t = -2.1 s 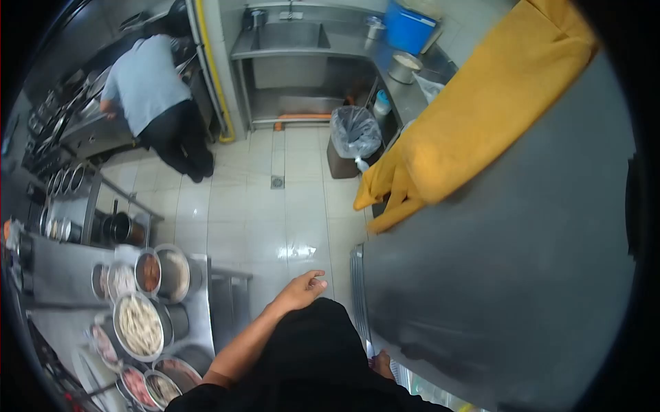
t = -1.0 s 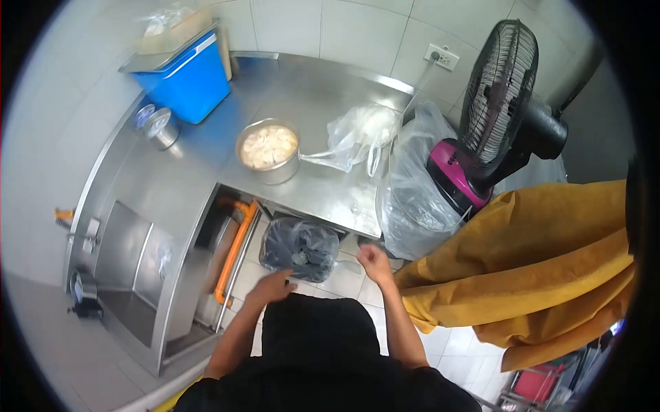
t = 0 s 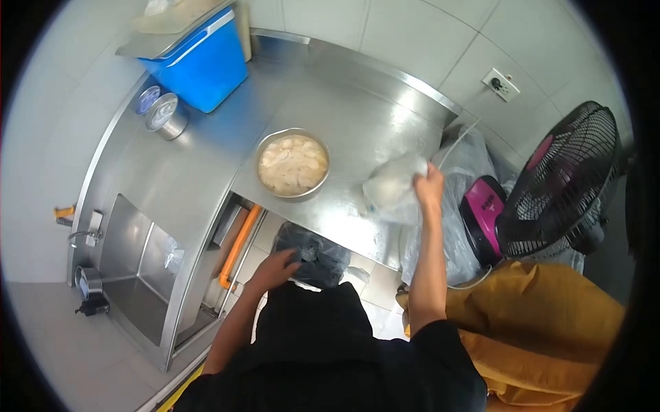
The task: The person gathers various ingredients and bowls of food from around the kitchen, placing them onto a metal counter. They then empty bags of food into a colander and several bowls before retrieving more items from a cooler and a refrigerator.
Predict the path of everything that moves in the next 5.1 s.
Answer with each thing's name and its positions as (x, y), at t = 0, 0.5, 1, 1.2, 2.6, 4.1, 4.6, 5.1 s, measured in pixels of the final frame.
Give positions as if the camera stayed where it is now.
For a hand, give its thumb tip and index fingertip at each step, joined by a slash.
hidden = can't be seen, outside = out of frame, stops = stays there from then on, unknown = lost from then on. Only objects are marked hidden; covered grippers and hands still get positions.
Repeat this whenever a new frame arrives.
clear plastic bag: (397, 188) (402, 213) (367, 240) (373, 209) (363, 211) (411, 393) (327, 300) (311, 257)
bag of white noodles: (390, 186) (402, 215) (359, 274) (388, 218) (366, 197) (423, 397) outside outside
left hand: (298, 264)/(293, 250) (378, 244)/(366, 193) (353, 228)/(360, 213) (330, 203)/(335, 192) (323, 234)/(321, 228) (429, 359)/(432, 360) (302, 290)/(299, 281) (309, 262)/(305, 261)
right hand: (418, 173)/(415, 164) (418, 205)/(416, 209) (415, 214)/(407, 216) (418, 215)/(414, 223) (375, 189)/(383, 187) (427, 408)/(429, 409) outside outside

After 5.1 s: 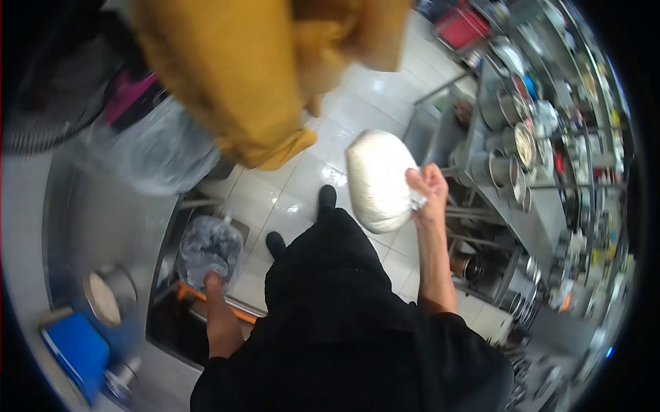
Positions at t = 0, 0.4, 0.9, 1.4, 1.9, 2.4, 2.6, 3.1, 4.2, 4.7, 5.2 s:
bag of white noodles: (381, 181) (432, 109) (464, 28) (491, 11) (511, 48) (535, 85) (547, 99) (565, 137) (572, 206) (571, 220) hidden
left hand: (210, 265)/(214, 265) (267, 203)/(263, 210) (407, 23)/(408, 31) (489, 1)/(497, 14) (476, 20)/(472, 24) (517, 76)/(512, 79) (544, 103)/(543, 109) (573, 135)/(573, 143) (559, 172)/(556, 170) (568, 186)/(566, 186) (570, 199)/(569, 199)
right hand: (412, 170)/(428, 180) (440, 109)/(451, 118) (469, 30)/(472, 36) (494, 14)/(496, 18) (513, 51)/(513, 53) (537, 90)/(537, 89) (552, 100)/(552, 101) (566, 140)/(566, 141) (573, 209)/(573, 210) (572, 224)/(572, 224) (562, 234)/(561, 235)

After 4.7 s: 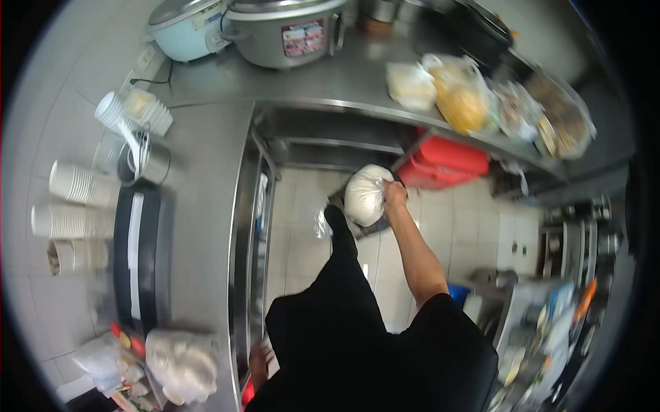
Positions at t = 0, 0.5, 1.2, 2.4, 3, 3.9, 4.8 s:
left hand: (257, 343)/(262, 340) (307, 331)/(311, 334) (384, 364)/(380, 350) outside outside unknown
right hand: (383, 176)/(386, 181) (385, 138)/(387, 140) (300, 316)/(299, 315) outside outside outside outside

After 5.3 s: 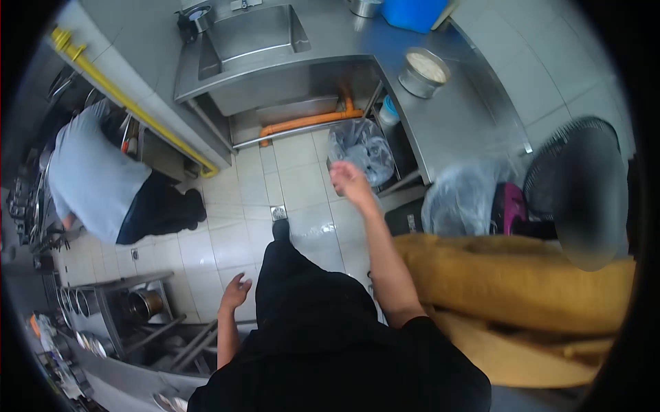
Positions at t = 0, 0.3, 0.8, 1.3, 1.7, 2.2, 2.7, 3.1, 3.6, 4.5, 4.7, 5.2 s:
rectangular metal tray: outside outside outside outside outside outside (350, 78) (338, 334) (297, 363) (276, 352) stops
white plate: hidden hidden hidden hidden hidden hidden hidden hidden (262, 398) (262, 398) (259, 397) (292, 410)
left hand: (252, 280)/(243, 272) (216, 149)/(213, 147) outside outside outside outside (309, 11)/(329, 16) (358, 352)/(365, 360) (332, 314)/(345, 314) (326, 292)/(338, 291) (338, 286)/(347, 283) (362, 278)/(361, 275)
right hand: (335, 175)/(335, 167) (379, 52)/(385, 45) outside outside outside (388, 3)/(394, 4) (320, 182)/(335, 199) (296, 299)/(293, 285) (281, 343)/(286, 342) (259, 384)/(267, 379) (249, 390)/(254, 387) (257, 380)/(254, 378)

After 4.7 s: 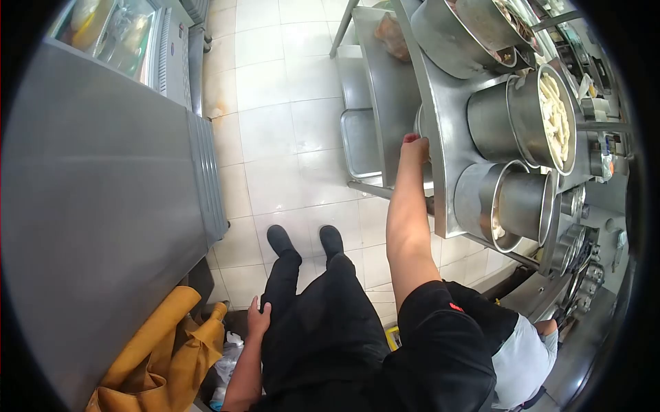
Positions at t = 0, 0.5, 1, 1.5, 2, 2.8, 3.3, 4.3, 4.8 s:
white plate: (422, 126) (382, 114) (291, 96) outside hidden hidden hidden hidden hidden
left hand: (268, 302)/(255, 294) (238, 305)/(240, 307) (227, 235)/(225, 222) outside unknown
right hand: (429, 128)/(418, 128) (411, 150)/(413, 148) (323, 145)/(319, 136) outside outside outside outside (196, 11)/(194, 17) (193, 70)/(197, 69)

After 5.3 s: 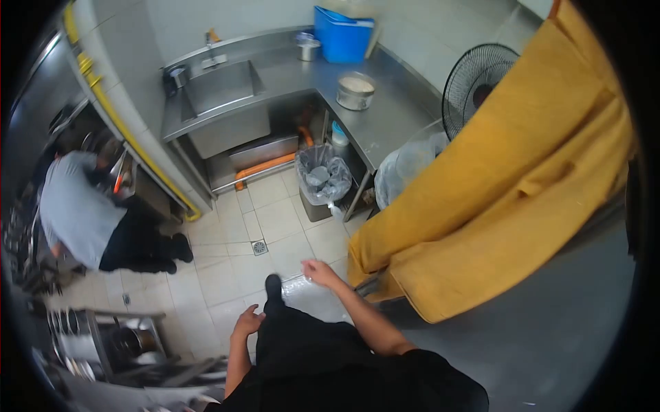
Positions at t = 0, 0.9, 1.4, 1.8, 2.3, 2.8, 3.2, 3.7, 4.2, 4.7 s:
metal pot of pale food pieces in liquid: (355, 91) (355, 91) (366, 83) (382, 77) hidden hidden hidden (374, 63) (374, 63) hidden
metal pot of white food pieces: (216, 407) (216, 407) (216, 407) (216, 407) (216, 407) (216, 407) outside (284, 228) (347, 85) (388, 72)
small metal pot of orange-brown food: outside outside outside outside outside outside outside (241, 292) (365, 131) (403, 108)
left hand: (266, 313)/(257, 303) (331, 94)/(327, 95) (355, 80)/(355, 77) (377, 75)/(376, 73) (379, 68)/(385, 78) (266, 231)/(272, 242) (217, 411)/(225, 408) (281, 218)/(284, 221) (336, 95)/(337, 96) (315, 169)/(317, 173)
right hand: (305, 270)/(304, 265) (479, 172)/(493, 186) (473, 173)/(482, 181) (367, 154)/(387, 158) (241, 196)/(243, 209) (186, 381)/(180, 391) outside (232, 284)/(230, 293) (353, 133)/(361, 135) (283, 239)/(290, 248)

